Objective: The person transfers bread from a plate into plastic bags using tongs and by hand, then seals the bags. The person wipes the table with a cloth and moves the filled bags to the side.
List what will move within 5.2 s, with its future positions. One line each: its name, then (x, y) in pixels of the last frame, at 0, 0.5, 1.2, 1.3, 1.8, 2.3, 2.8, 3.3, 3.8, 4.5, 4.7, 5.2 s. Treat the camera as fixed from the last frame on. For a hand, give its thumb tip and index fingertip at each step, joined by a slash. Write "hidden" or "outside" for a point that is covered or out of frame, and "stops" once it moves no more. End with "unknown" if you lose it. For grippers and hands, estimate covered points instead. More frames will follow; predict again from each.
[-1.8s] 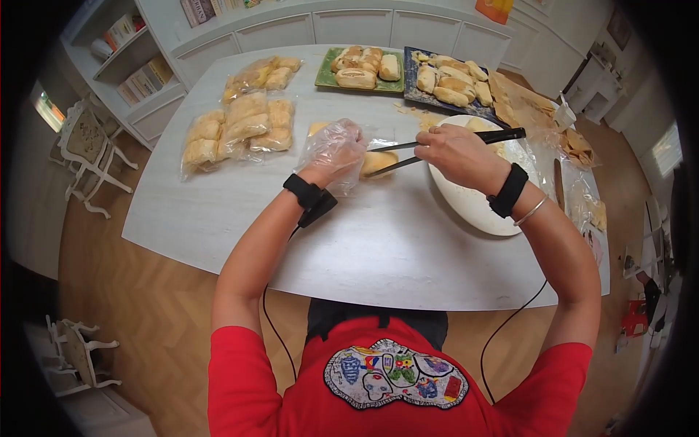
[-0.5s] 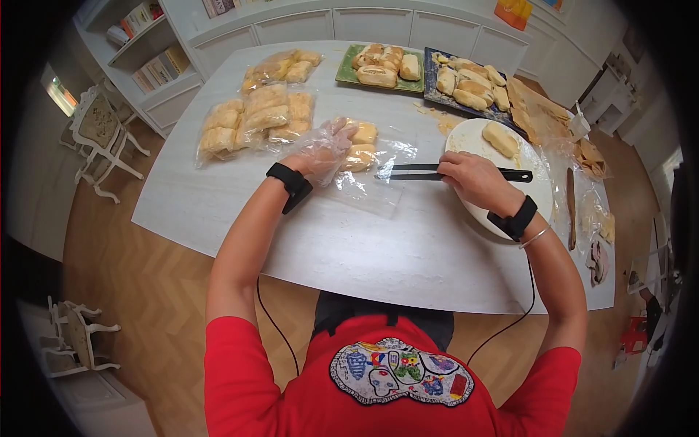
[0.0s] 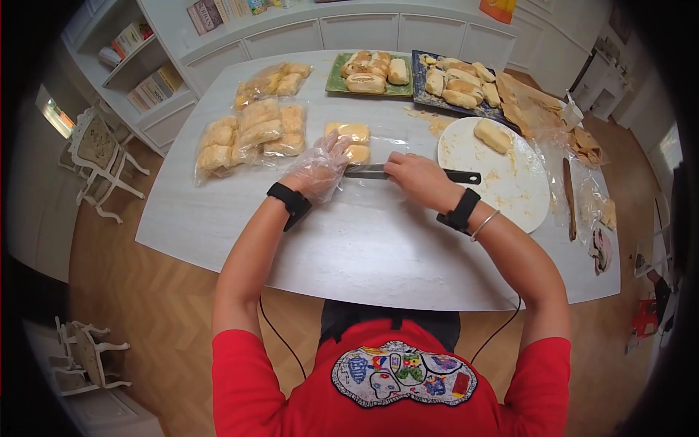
black tongs: (410, 173) (521, 161) (541, 137) (539, 139) (551, 154) (496, 149) (457, 149) (432, 160) (463, 172) (471, 173) (532, 175) (568, 196)
pale bread roll: (491, 135) (491, 135) (495, 133) (494, 134) (500, 131) (430, 157) (386, 173) (358, 178) stops
left hand: (340, 167)/(347, 155) (348, 166)/(350, 144) (357, 156)/(355, 152) (355, 159)/(354, 152) (368, 152)/(377, 131) (375, 160)/(381, 156) (347, 151)/(356, 131) (363, 165)/(356, 133) (344, 150)/(354, 142) (364, 163)/(366, 138) (363, 163)/(366, 138) (359, 153)/(367, 127)
right hand: (393, 178)/(393, 176) (521, 165)/(519, 164) (529, 137)/(530, 139) (531, 140)/(531, 142) (549, 154)/(548, 151) (486, 159)/(488, 162) (441, 162)/(446, 167) (423, 169)/(421, 167) (458, 179)/(459, 177) (470, 182)/(471, 177) (534, 184)/(534, 179) (567, 201)/(567, 196)

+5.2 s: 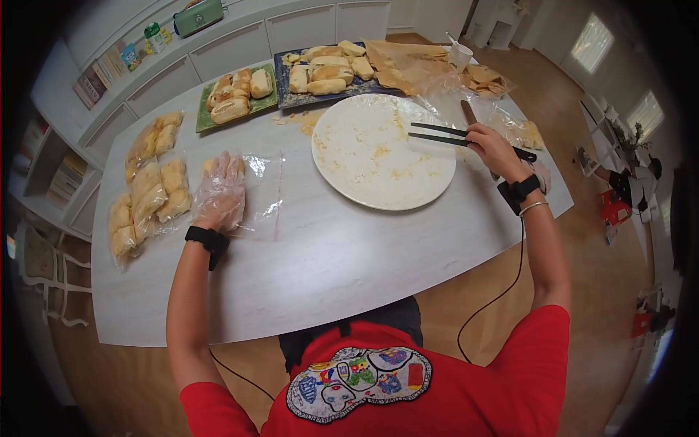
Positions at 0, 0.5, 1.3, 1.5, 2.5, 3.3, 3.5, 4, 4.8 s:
black tongs: (472, 140) (475, 124) (472, 147) stops
clear plastic bag: (242, 194) (241, 192) (242, 192) (243, 195) (229, 200) (223, 229) (220, 231) (213, 242) (209, 233)
golden bread roll: (231, 187) (231, 187) (231, 187) (231, 187) (214, 197) (205, 219) (203, 220) (199, 230) (203, 228)
pale bread roll: (231, 219) (231, 219) (231, 219) (231, 219) (201, 221) (182, 237) (181, 239) (178, 248) (181, 246)
yellowish bread roll: (222, 166) (222, 166) (222, 166) (222, 166) (217, 173) (225, 197) (224, 199) (222, 210) (227, 209)
left hand: (237, 186)/(237, 157) (236, 183)/(237, 159) (233, 185)/(236, 168) (233, 189)/(232, 165) (240, 231)/(242, 204) (218, 283)/(215, 247) (234, 282)/(215, 240) (203, 294)/(201, 269) (189, 284)/(189, 280)
right hand: (472, 145)/(470, 141) (474, 132)/(476, 129) (528, 145)/(522, 131) (519, 141)/(523, 150) (389, 124)/(385, 121) (298, 199)/(260, 189) (290, 190)/(252, 182) (268, 226)/(246, 221) (258, 219)/(265, 216)

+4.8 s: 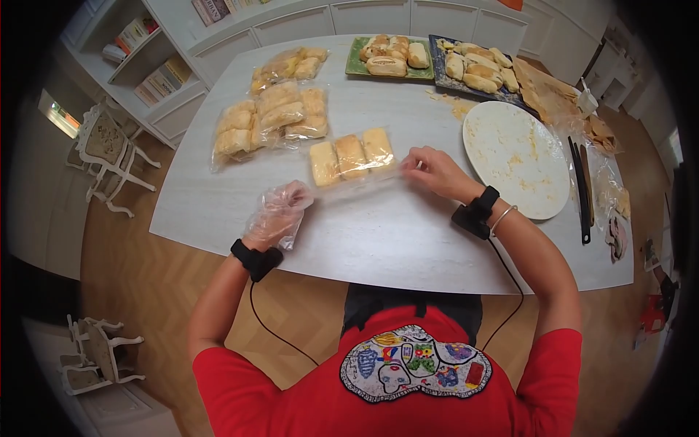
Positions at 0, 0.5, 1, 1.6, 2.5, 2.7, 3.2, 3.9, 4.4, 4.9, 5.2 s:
clear plastic bag: (353, 164) (357, 165) (367, 162) (315, 109) (363, 98) (364, 96) (233, 104) (251, 111) (303, 94) stops
golden bread roll: (351, 156) (358, 164) (345, 140) (329, 108) (364, 100) (363, 98) (237, 101) (252, 107) hidden hidden hidden
pale bread roll: (323, 163) (330, 168) (331, 156) (333, 141) (363, 122) (362, 121) (242, 119) (255, 125) hidden hidden hidden
yellowish bread roll: (378, 150) (387, 159) (393, 158) (333, 76) (358, 81) (359, 77) (228, 87) (249, 94) hidden hidden hidden
left hand: (305, 204)/(306, 201) (300, 168)/(292, 163) (361, 175)/(367, 151) (327, 114)/(317, 111) (357, 96)/(360, 99) (355, 95)/(357, 94) (230, 96)/(234, 98) (229, 114)/(225, 114) (329, 107)/(330, 98) (335, 134)/(335, 139) (332, 133)/(333, 139)
right hand: (407, 171)/(414, 171) (407, 162)/(411, 165) (411, 164)/(412, 167) (434, 122)/(429, 126) (516, 185)/(509, 190) (515, 186)/(509, 191) (502, 182)/(498, 188) (494, 183)/(489, 189) (562, 199)/(557, 193) (628, 253)/(631, 247) (628, 239)/(631, 236)

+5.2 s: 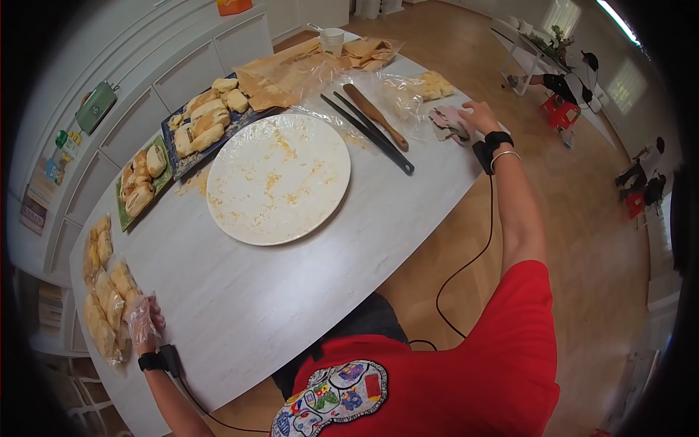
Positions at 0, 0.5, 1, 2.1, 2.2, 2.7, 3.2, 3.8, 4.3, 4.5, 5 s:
black tongs: (369, 131) (369, 131) (361, 102) (347, 156) (388, 127) (369, 131) (368, 140) stops
wooden spatula: (376, 116) (376, 116) (376, 116) (376, 116) (376, 116) (376, 116) (368, 109) (380, 92) (345, 173) (341, 177) (260, 128)
left hand: (143, 299)/(150, 299) (146, 300)/(152, 301) (147, 302)/(154, 303) (148, 303)/(155, 303) (149, 303)/(155, 304) (146, 304)/(154, 305) (146, 303)/(153, 304) (148, 303)/(155, 305) (142, 295)/(149, 294) (147, 277)/(156, 272) (148, 277)/(157, 271)
right hand: (461, 114)/(464, 107) (393, 128)/(402, 134) (398, 133)/(399, 125) (400, 172)/(385, 155) (426, 159)/(420, 142) (394, 156)/(394, 143) (393, 131)/(393, 123) (399, 106)/(397, 99) (389, 158)/(381, 151) (386, 166)/(378, 159) (277, 130)/(276, 125)

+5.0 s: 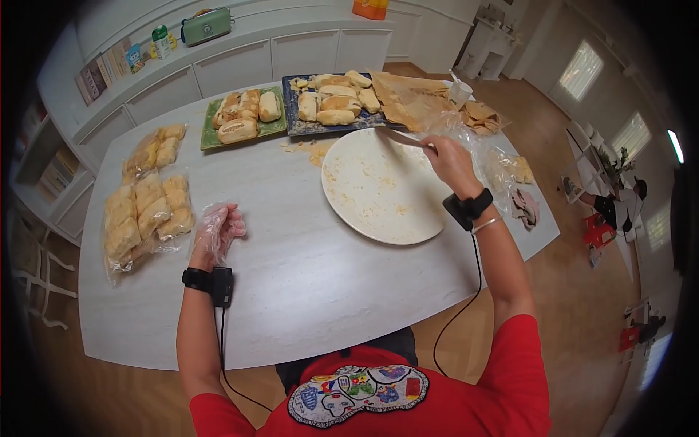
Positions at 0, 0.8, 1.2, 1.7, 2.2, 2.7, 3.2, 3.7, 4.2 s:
wooden spatula: (408, 140) (451, 212) (405, 119) (440, 233) (393, 126) (417, 218) (394, 118) (385, 216) (330, 171)
right hand: (427, 150)/(426, 146) (491, 223)/(489, 215) (429, 131)/(427, 127) (497, 245)/(492, 236) (418, 132)/(417, 131) (469, 227)/(465, 220) (420, 123)/(420, 118) (445, 227)/(440, 219) (386, 168)/(381, 163)

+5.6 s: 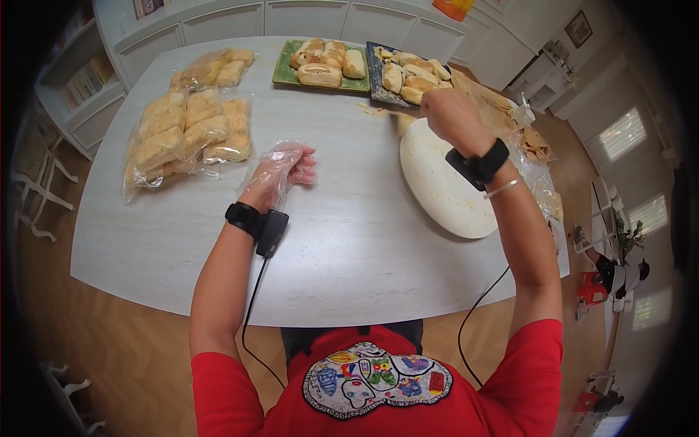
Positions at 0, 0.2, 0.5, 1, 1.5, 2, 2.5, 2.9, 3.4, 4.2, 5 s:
wooden spatula: hidden (395, 118) (392, 111) (388, 108) (402, 157) (403, 139) (413, 121) (410, 113) (471, 219) (514, 194) (483, 148)
right hand: (431, 112)/(431, 112) (424, 121)/(424, 122) (416, 117)/(415, 118) (410, 115)/(408, 114) (428, 147)/(428, 151) (425, 131)/(430, 134) (446, 128)/(443, 130) (443, 120)/(440, 122) (506, 241)/(504, 231) (532, 207)/(529, 203) (500, 165)/(498, 159)

